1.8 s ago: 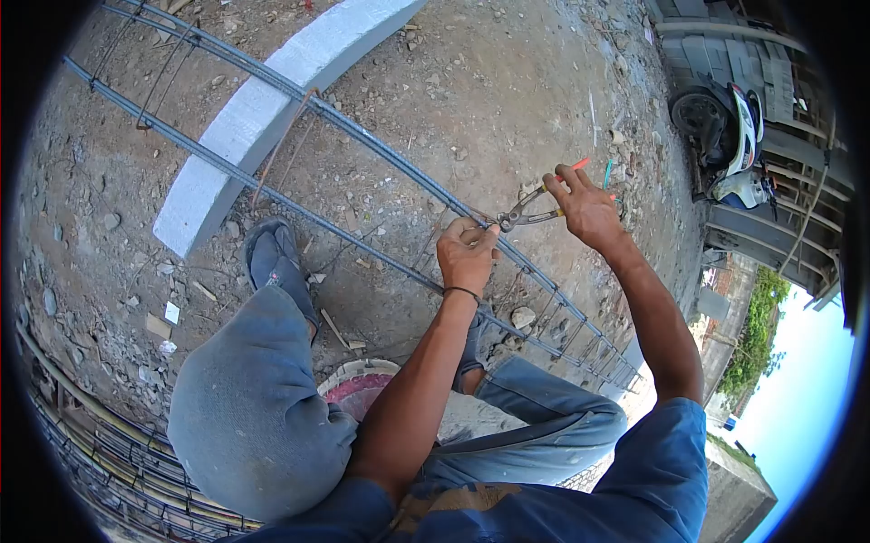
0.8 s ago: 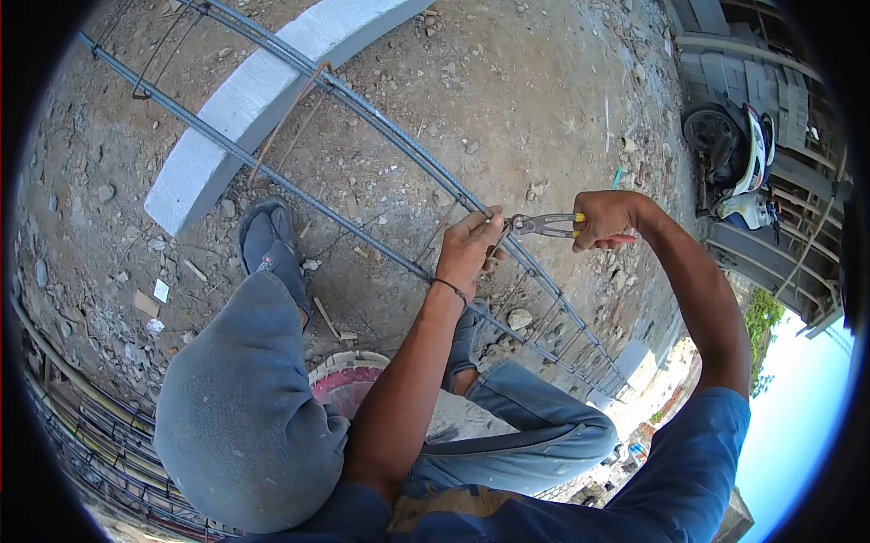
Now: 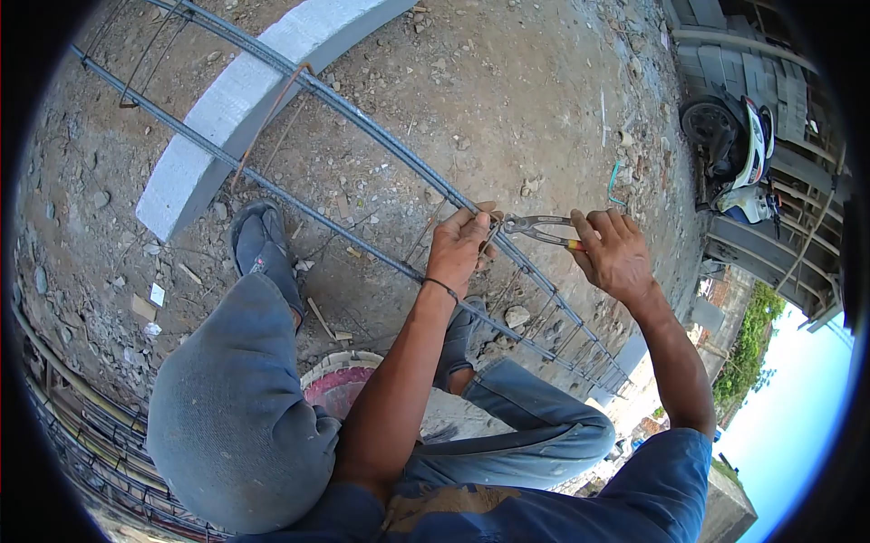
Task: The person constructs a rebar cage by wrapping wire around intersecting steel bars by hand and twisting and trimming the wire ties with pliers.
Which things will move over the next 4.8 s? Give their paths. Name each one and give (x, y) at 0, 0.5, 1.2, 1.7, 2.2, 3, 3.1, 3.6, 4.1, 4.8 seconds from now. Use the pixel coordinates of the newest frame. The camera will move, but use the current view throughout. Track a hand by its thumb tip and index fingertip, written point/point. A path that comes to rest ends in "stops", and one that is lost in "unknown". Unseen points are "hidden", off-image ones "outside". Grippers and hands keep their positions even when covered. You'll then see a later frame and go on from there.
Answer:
pliers with red and yellow handles: (555, 232) (555, 234) (551, 225) (549, 226) (520, 191) (528, 229) (522, 236) (551, 219) (531, 246) (553, 225)
left hand: (486, 214)/(496, 211) (486, 213)/(493, 209) (485, 213)/(493, 211) (486, 215)/(493, 212) (472, 204)/(487, 205) (477, 202)/(488, 203) (477, 203)/(489, 204) (481, 201)/(488, 203) (478, 205)/(489, 210) (499, 237)/(493, 209)
right hand: (579, 250)/(581, 218) (576, 257)/(581, 233) (577, 227)/(577, 207) (565, 221)/(573, 213) (534, 170)/(531, 161) (539, 245)/(542, 241) (523, 253)/(528, 249) (580, 240)/(589, 236) (536, 270)/(551, 268) (582, 237)/(584, 211)

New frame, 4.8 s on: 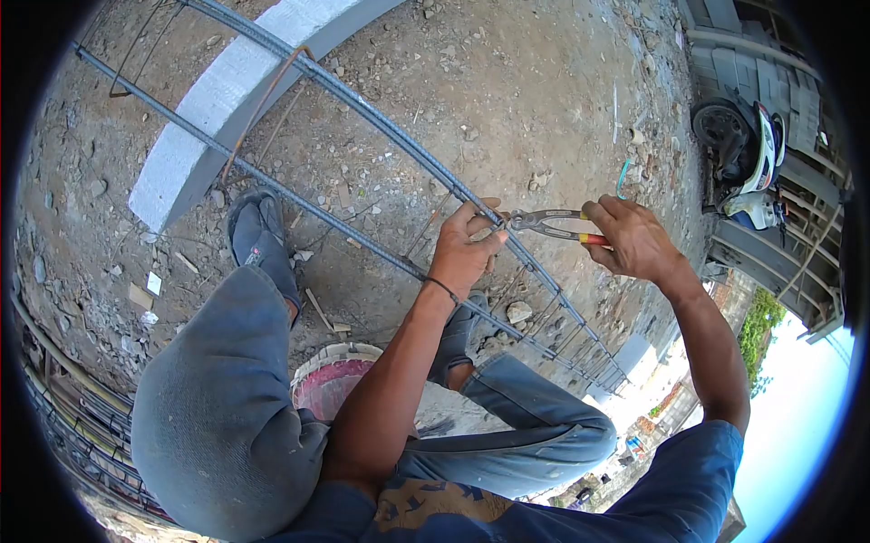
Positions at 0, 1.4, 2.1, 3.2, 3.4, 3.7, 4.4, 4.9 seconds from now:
pliers with red and yellow handles: (563, 225) (580, 238) (581, 234) (544, 296) (561, 307) (534, 280) (536, 353) (516, 398)
long thin tie wire: (492, 228) hidden hidden hidden hidden hidden (340, 333) (418, 400)
left hand: (506, 235)/(500, 205) (561, 201)/(580, 212) (539, 191)/(554, 208) (553, 229)/(553, 247) (571, 239)/(572, 261) (547, 287)/(525, 291) (330, 296)/(280, 294) (430, 389)/(438, 399)
right hand: (592, 240)/(596, 213) (594, 270)/(600, 244) (610, 234)/(611, 211) (546, 321)/(529, 330) (567, 338)/(552, 355) (555, 306)/(553, 332) (519, 368)/(503, 375) (502, 410)/(485, 409)

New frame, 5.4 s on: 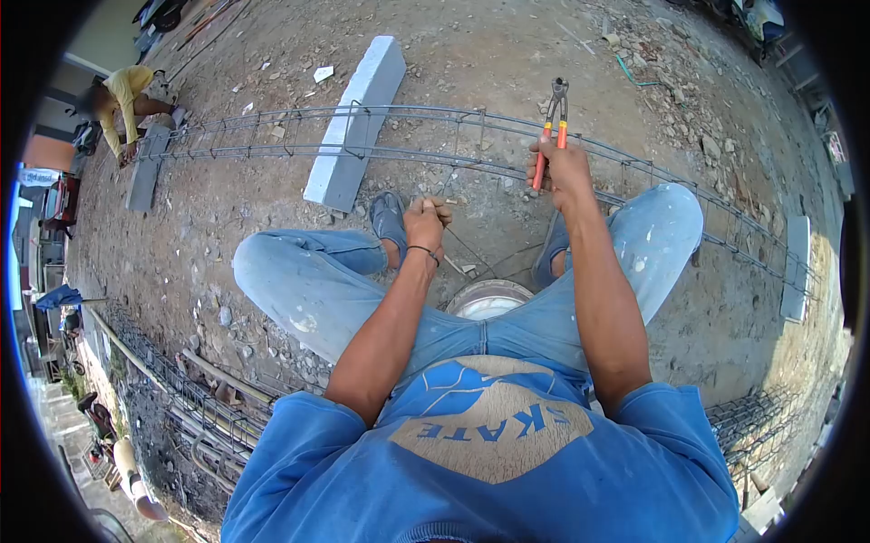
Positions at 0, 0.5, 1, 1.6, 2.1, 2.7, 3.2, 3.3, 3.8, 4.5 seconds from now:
pliers with red and yellow handles: (553, 125) (489, 163) (573, 337) (409, 369) (473, 353) (489, 316) (470, 275) (476, 277) (488, 280) (488, 280)
pink and white bucket: (491, 301) (491, 301) (491, 332) (350, 321) (331, 268) (345, 284) stops
long thin tie wire: (451, 233) (443, 259) (489, 341) (327, 321) (325, 212) (327, 211) (336, 137) (332, 144) (211, 88) (297, 142)
left hand: (433, 199)/(444, 205) (433, 239)/(444, 248) (462, 344)/(463, 352) (314, 302)/(302, 308) (347, 204)/(360, 225) (314, 209)/(315, 225) (304, 101)/(303, 142) (285, 99)/(291, 143) (185, 58)/(188, 74) (277, 109)/(273, 136)
right hand: (542, 138)/(534, 150) (483, 194)/(496, 189) (527, 298)/(536, 306) (389, 287)/(397, 300) (444, 277)/(452, 276) (454, 249)/(465, 252) (340, 213)/(345, 227) (354, 208)/(352, 222) (287, 165)/(276, 148) (323, 177)/(339, 156)

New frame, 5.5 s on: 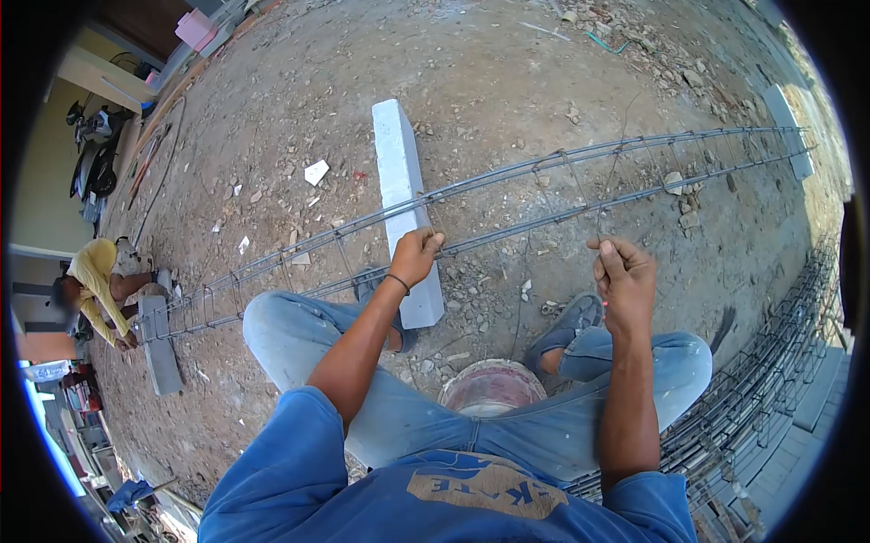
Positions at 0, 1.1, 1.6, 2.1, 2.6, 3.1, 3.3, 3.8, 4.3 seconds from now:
long thin tie wire: (537, 239) (531, 249) (522, 249) (500, 270) (484, 254) (469, 306) (472, 314) (472, 298) (468, 292)
left hand: (441, 236)/(439, 238) (478, 231)/(465, 249) (481, 230)/(462, 244) (484, 244)/(467, 245) (480, 242)/(463, 244) (461, 257)/(456, 246) (459, 272)/(459, 275) (455, 259)/(460, 255) (465, 271)/(459, 255)
right hand: (603, 244)/(591, 245) (556, 261)/(546, 264) (535, 262)/(527, 262) (509, 279)/(505, 286) (495, 282)/(494, 280) (485, 322)/(483, 323) (487, 337)/(486, 334) (475, 316)/(480, 318) (473, 301)/(480, 301)

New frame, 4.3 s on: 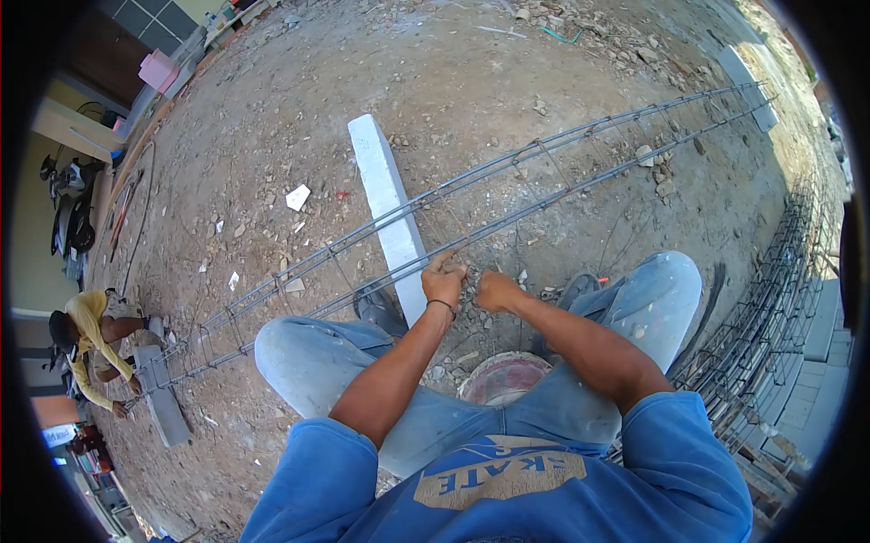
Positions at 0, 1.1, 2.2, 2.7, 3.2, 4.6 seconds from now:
long thin tie wire: (470, 288) (469, 282) (465, 254) (463, 242) (461, 242) (480, 239)
left hand: (465, 267)/(456, 253) (459, 260)/(456, 255) (450, 238)/(454, 235) (451, 239)/(454, 231) (453, 240)/(456, 236) (476, 226)/(463, 237)
right hand: (476, 297)/(482, 296) (477, 297)/(484, 299) (471, 258)/(467, 258) (470, 241)/(472, 237) (462, 235)/(467, 232) (490, 232)/(484, 237)

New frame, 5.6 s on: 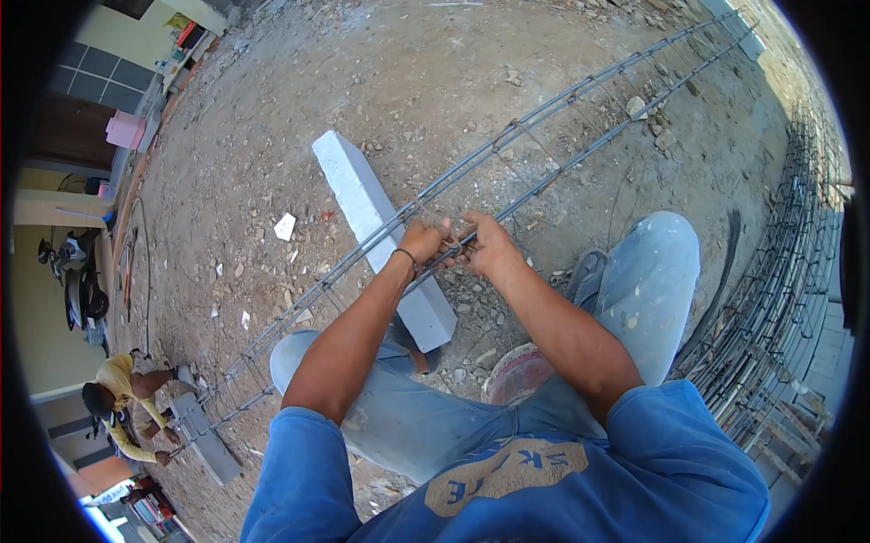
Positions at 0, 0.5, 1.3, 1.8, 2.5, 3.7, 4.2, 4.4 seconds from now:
left hand: (450, 220)/(452, 241) (449, 219)/(450, 238) (449, 222)/(447, 239) (448, 221)/(445, 245) (448, 221)/(445, 241) (458, 260)/(446, 255) (447, 256)/(445, 250) (452, 245)/(444, 257)
right hand: (465, 219)/(459, 228) (458, 232)/(455, 229) (460, 241)/(454, 225) (458, 232)/(458, 231) (465, 254)/(471, 252) (450, 256)/(454, 252) (451, 248)/(455, 248) (462, 254)/(464, 252)

